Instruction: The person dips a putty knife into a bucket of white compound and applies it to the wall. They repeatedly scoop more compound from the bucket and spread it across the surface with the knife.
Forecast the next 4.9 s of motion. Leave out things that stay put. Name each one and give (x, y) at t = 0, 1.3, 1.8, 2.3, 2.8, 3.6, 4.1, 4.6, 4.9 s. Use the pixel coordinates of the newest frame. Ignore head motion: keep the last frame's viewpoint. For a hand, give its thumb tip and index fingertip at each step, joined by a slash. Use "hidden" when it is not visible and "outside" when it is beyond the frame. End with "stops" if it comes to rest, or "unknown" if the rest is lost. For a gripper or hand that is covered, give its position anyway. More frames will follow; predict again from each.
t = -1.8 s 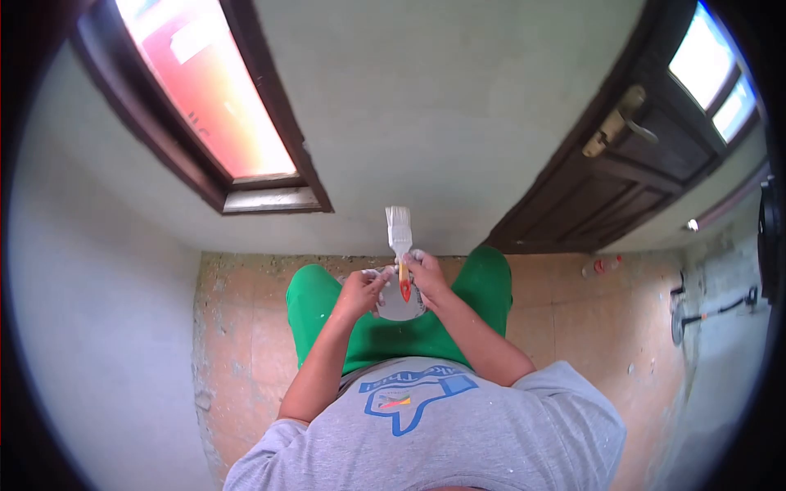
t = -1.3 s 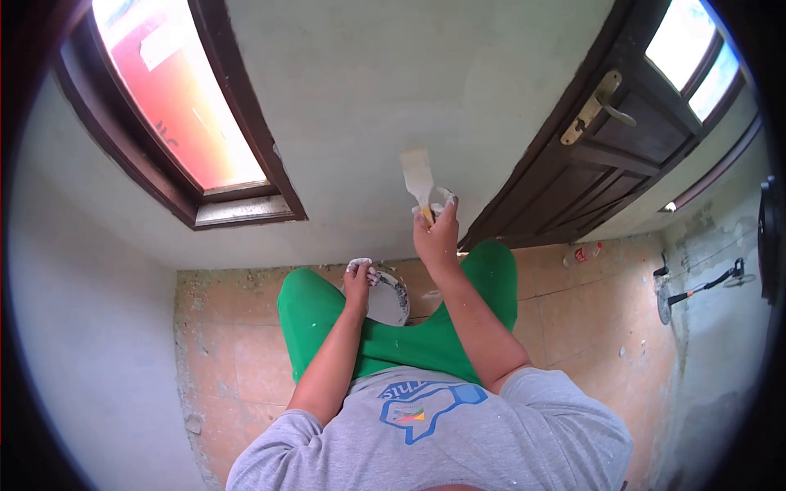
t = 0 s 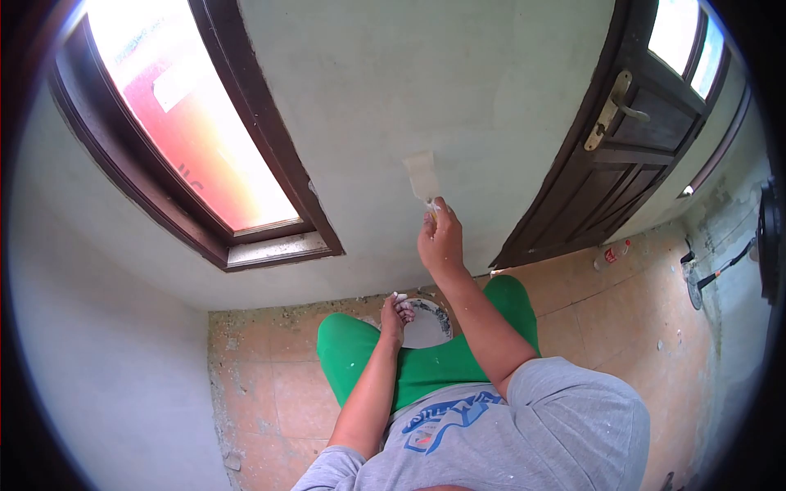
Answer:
paint brush with red-tipped handle: (425, 184) (413, 214) (385, 196) (387, 187) (400, 275) (360, 212) (363, 258) (346, 293) (330, 228)
small white rag: (402, 301) (408, 305) (400, 311) (402, 311) (399, 306) hidden hidden (338, 317) (329, 254)
left hand: (392, 293)/(405, 297) (402, 297)/(412, 301) (396, 304)/(407, 305) (395, 305)/(408, 305) (399, 299)/(411, 303) (366, 230)/(373, 238) (359, 273)/(372, 279) (361, 316)/(348, 317) (348, 254)/(336, 252)
right hand: (429, 214)/(433, 200) (420, 237)/(417, 236) (390, 218)/(387, 218) (393, 217)/(388, 222) (411, 302)/(411, 301) (430, 299)/(435, 291) (438, 293)/(441, 289) (436, 303)/(444, 287) (439, 306)/(451, 290)

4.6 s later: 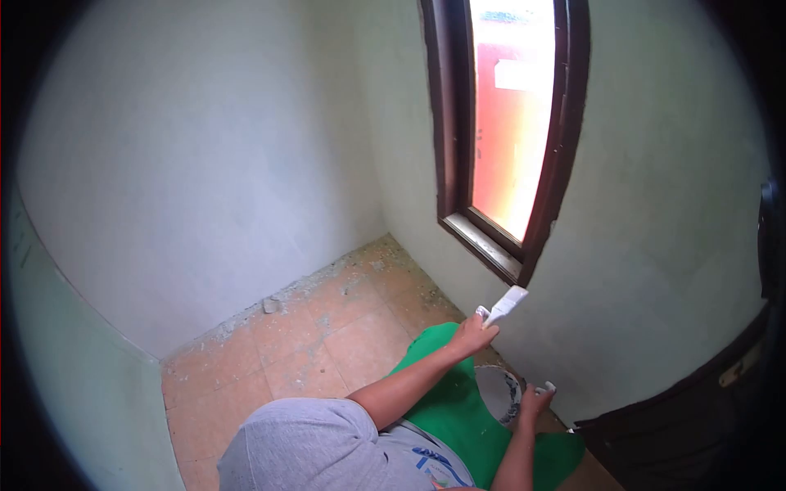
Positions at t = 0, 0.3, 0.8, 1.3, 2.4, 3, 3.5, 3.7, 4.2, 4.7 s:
paint brush with red-tipped handle: (505, 306) (544, 255) (582, 253) (564, 246) (572, 247) (544, 333) (540, 350) (549, 357) (583, 271) (570, 286)
bucket of white compound: (499, 394) (498, 393) (498, 393) (500, 391) (499, 390) (506, 392) (505, 385) (501, 381) (498, 376) (492, 371)
small white rag: (483, 313) (527, 269) (568, 264) (552, 263) (555, 265) (519, 334) (507, 341) (498, 340) (499, 338) (489, 336)
left hand: (495, 327)/(486, 321) (537, 281)/(531, 274) (570, 278)/(571, 269) (557, 271)/(559, 263) (561, 271)/(562, 266) (525, 351)/(521, 346) (510, 352)/(510, 351) (499, 331)/(498, 338) (502, 329)/(499, 338) (492, 329)/(485, 335)
right hand: (532, 386)/(548, 384) (531, 390)/(548, 391) (529, 393)/(550, 394) (526, 390)/(549, 392) (522, 388)/(546, 389) (525, 374)/(522, 379) (530, 364)/(525, 365) (545, 370)/(547, 373) (563, 293)/(576, 287) (551, 300)/(555, 302)

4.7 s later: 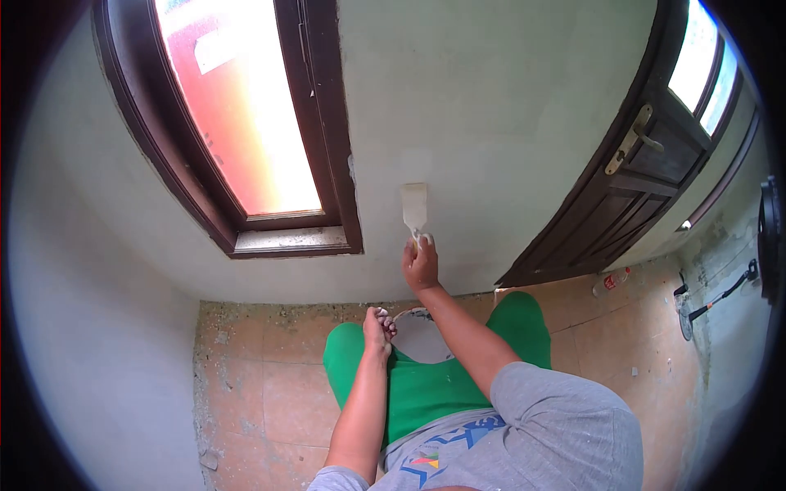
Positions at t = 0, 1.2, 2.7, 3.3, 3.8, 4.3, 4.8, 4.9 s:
paint brush with red-tipped handle: (415, 214) (423, 209) (458, 215) (475, 210) (502, 208) (482, 212) (528, 178) (518, 174)
bucket of white compound: (420, 336) (430, 331) (435, 332) (439, 334) (444, 336) stops
small white rag: (383, 315) (392, 312) (399, 317) (401, 319) (410, 320) stops
left hand: (379, 307)/(380, 318) (388, 301)/(390, 312) (393, 307)/(398, 316) (397, 308)/(403, 317) (407, 308)/(412, 316) stops
right hand: (409, 239)/(415, 238) (421, 240)/(424, 230) (456, 244)/(458, 236) (470, 239)/(474, 225) (511, 232)/(510, 228) (486, 232)/(482, 229) (524, 212)/(529, 202) (517, 209)/(522, 197)

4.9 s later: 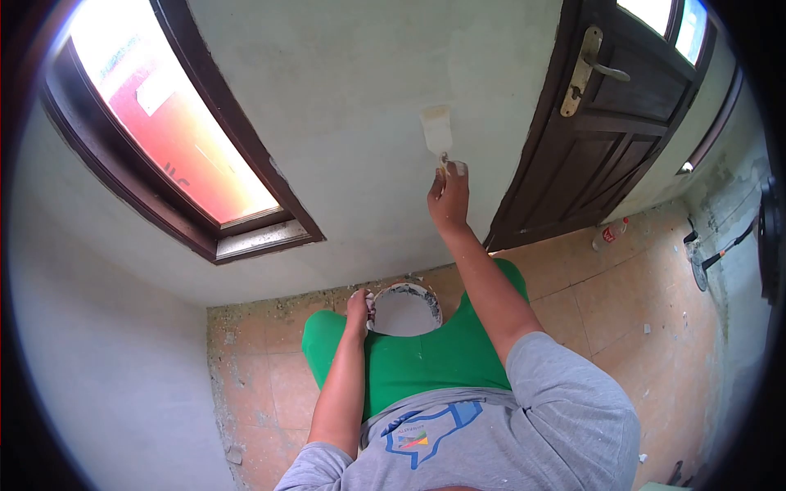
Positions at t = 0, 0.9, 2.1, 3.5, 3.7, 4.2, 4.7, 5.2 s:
paint brush with red-tipped handle: (438, 136) (463, 140) (453, 121) (437, 122) (434, 103) (376, 192) (408, 286) (426, 273)
small white rag: (370, 301) (371, 299) (368, 300) hidden hidden (360, 301) (335, 289) (358, 299)
left hand: (366, 290)/(371, 296) (366, 289)/(372, 295) (365, 289)/(370, 295) (366, 287)/(372, 293) (366, 289)/(370, 294) (359, 291)/(365, 295) (350, 282)/(346, 282) (368, 303)/(362, 310)
right hand: (444, 173)/(447, 160) (465, 177)/(471, 160) (479, 122)/(479, 113) (453, 140)/(458, 122) (453, 138)/(458, 124) (382, 221)/(382, 209) (413, 295)/(425, 279) (430, 283)/(435, 281)

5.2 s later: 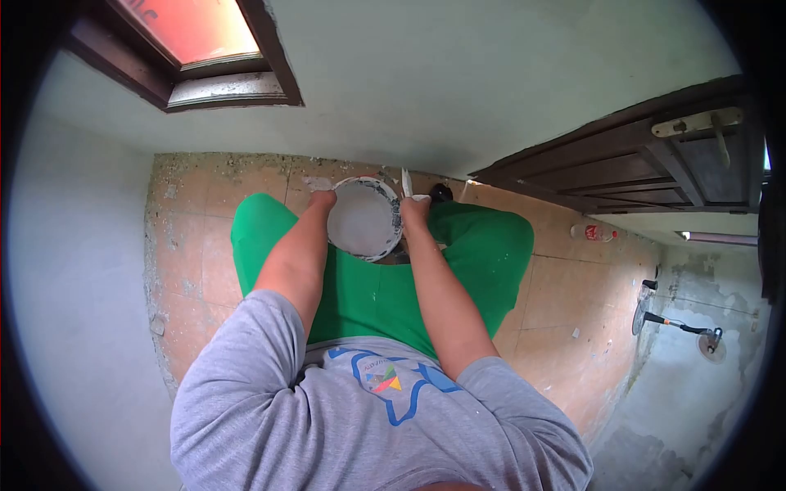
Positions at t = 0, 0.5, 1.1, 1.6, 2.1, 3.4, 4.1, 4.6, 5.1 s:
paint brush with red-tipped handle: (408, 185) (403, 183) (385, 208) (398, 217) (396, 216) (398, 172) (602, 113) (608, 101) (555, 124)
bucket of white compound: (364, 218) (364, 215) (380, 207) (380, 206) (378, 206) (371, 212) stops
small white rag: (318, 183) hidden hidden hidden hidden (316, 190) (355, 189) stops
left hand: (327, 192)/(319, 196) (332, 215)/(326, 212) (353, 187)/(346, 182) (358, 180)/(347, 182) (357, 181)/(345, 183) (325, 187)/(328, 187) (363, 187)/(365, 190) stops
right hand: (407, 199)/(413, 197) (403, 196)/(408, 196) (390, 210)/(392, 214) (400, 222)/(404, 223) (398, 222)/(403, 225) (411, 197)/(424, 184) (574, 155)/(598, 141) (581, 148)/(602, 133) (542, 167)/(556, 150)

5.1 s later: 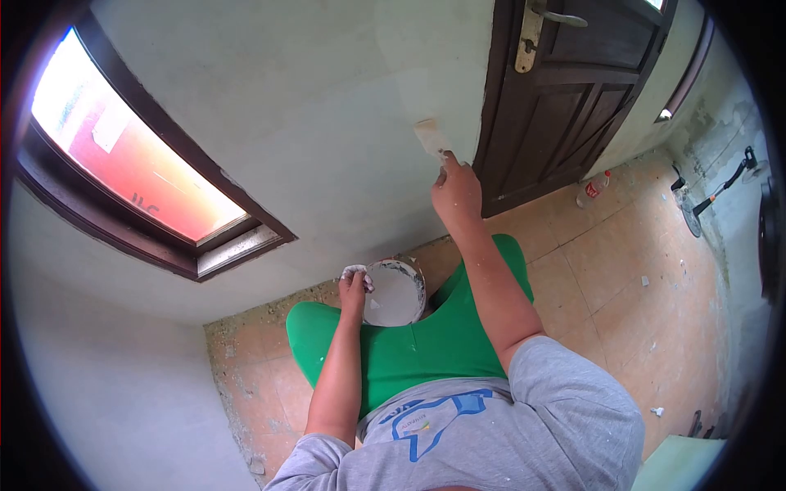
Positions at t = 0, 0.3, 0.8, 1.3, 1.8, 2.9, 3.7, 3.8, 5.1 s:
paint brush with red-tipped handle: (431, 140) (421, 90) (430, 146) (439, 117) (455, 153) (464, 114) (476, 118) (475, 136) (494, 83)
right hand: (445, 174)/(447, 154) (436, 135)/(440, 115) (445, 177)/(447, 160) (453, 149)/(452, 130) (463, 178)/(473, 164) (477, 141)/(482, 126) (485, 144)/(489, 131) (485, 160)/(488, 144) (502, 109)/(500, 110)

